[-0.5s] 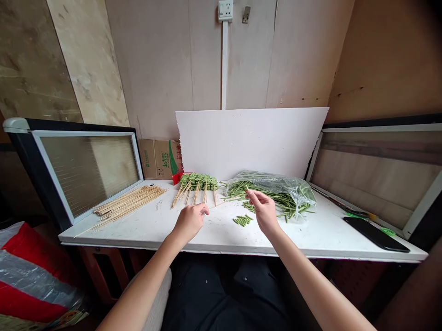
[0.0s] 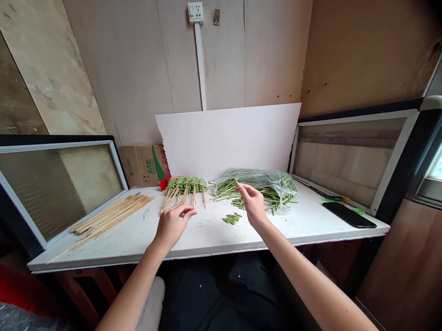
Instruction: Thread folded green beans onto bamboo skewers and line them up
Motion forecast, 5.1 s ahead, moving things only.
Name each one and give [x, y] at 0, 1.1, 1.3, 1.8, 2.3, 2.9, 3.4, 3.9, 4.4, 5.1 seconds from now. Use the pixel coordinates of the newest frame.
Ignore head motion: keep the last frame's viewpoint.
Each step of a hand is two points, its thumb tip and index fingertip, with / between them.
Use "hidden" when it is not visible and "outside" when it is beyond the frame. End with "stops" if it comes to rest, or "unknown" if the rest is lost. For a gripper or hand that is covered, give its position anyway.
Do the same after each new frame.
bamboo skewer: [211, 202] [208, 204] [207, 206] [208, 209] [206, 209] [200, 207] [198, 209] [198, 208] [208, 216] [210, 214]
short green bean piece: [238, 184] [229, 190] [227, 192] [218, 201] [216, 202] [208, 201] [202, 206] [200, 204] [213, 211] [216, 206]
left hand: [194, 211]/[194, 211] [185, 217]/[195, 217] [189, 218]/[197, 220] [196, 217]/[201, 223] [202, 213]/[202, 218] [195, 212]/[197, 212] [195, 211]/[197, 217] [194, 210]/[198, 213] [210, 217]/[212, 223] [207, 215]/[210, 224]
right hand: [239, 184]/[236, 187] [230, 191]/[230, 196] [228, 192]/[227, 197] [218, 202]/[218, 207] [219, 199]/[216, 205] [229, 225]/[228, 223] [229, 218]/[229, 220] [235, 204]/[234, 207] [213, 214]/[214, 214] [216, 209]/[216, 210]

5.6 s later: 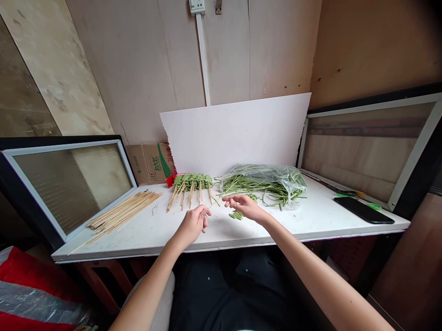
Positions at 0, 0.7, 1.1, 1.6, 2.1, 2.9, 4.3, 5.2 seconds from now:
short green bean piece: hidden hidden [240, 210] [237, 199] [240, 189] stops
right hand: [228, 202]/[224, 205] [241, 206]/[239, 207] [239, 207]/[241, 210] [235, 200]/[235, 200] [241, 189]/[239, 192] stops

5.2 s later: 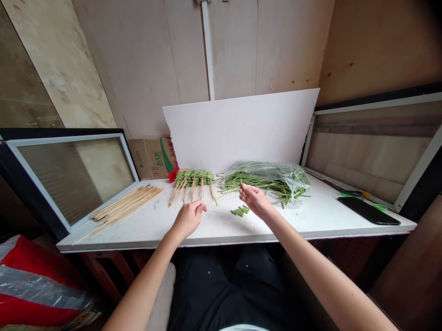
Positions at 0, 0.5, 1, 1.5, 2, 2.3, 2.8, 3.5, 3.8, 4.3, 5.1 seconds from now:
short green bean piece: [215, 200] [215, 200] [216, 197] [217, 194] [221, 195] [222, 196] [223, 195] [217, 194] [218, 195] stops
short green bean piece: [242, 185] [241, 185] [242, 183] [243, 181] [235, 186] [228, 193] [225, 194] stops
right hand: [244, 185]/[241, 188] [242, 185]/[240, 189] [243, 183]/[240, 185] [243, 181]/[242, 185] [237, 185]/[237, 192] [229, 192]/[230, 199] [226, 194]/[225, 199] [235, 212]/[234, 213] [237, 208]/[234, 211] [232, 193]/[230, 195] [226, 196]/[228, 194]

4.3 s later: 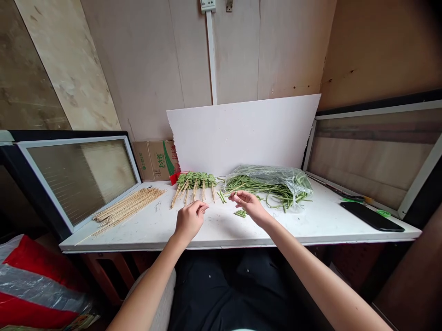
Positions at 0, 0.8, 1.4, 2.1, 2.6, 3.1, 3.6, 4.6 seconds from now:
short green bean piece: [233, 195] [228, 197] [236, 188] [243, 187] stops
right hand: [233, 196]/[232, 198] [227, 199]/[230, 197] [236, 191]/[233, 190] [245, 186]/[242, 186] stops

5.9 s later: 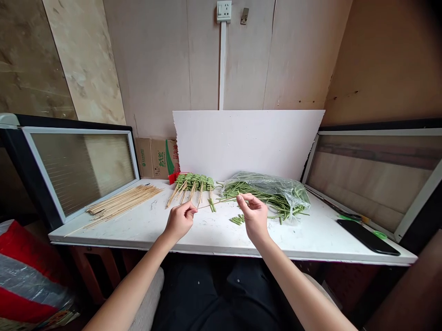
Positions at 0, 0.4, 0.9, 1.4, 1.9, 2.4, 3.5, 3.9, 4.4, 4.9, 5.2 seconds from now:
short green bean piece: [239, 195] [237, 195] [236, 196] [236, 198] [236, 197] [238, 196] [220, 205] [219, 204] [215, 199] stops
short green bean piece: hidden hidden hidden hidden hidden hidden hidden hidden [234, 218] [236, 208] [239, 195]
left hand: [192, 210]/[195, 215] [191, 208]/[192, 214] [185, 207]/[190, 211] [180, 208]/[190, 210] [179, 207]/[189, 209] [184, 210]/[192, 213] [193, 211]/[199, 214] [196, 208]/[200, 213] [195, 205]/[197, 210] stops
right hand: [239, 197]/[239, 198] [237, 196]/[236, 197] [235, 197]/[234, 198] [236, 198]/[236, 201] [236, 198]/[235, 199] [237, 197]/[237, 200] [221, 207]/[220, 208] [219, 209]/[220, 209] [234, 222]/[236, 222] [233, 210]/[234, 209] [240, 198]/[235, 198]

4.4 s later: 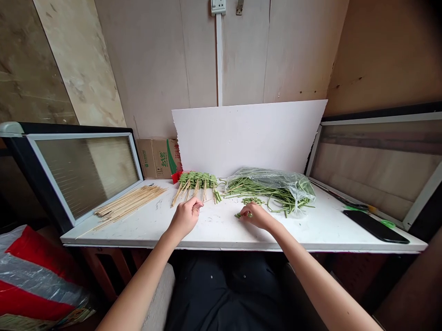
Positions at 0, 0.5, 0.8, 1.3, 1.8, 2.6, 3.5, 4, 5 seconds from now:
short green bean piece: [239, 214] [240, 204] [242, 191] [247, 186] stops
right hand: [240, 218]/[241, 218] [238, 206]/[238, 206] [244, 194]/[240, 194] [249, 190]/[244, 190] [247, 191]/[243, 191] stops

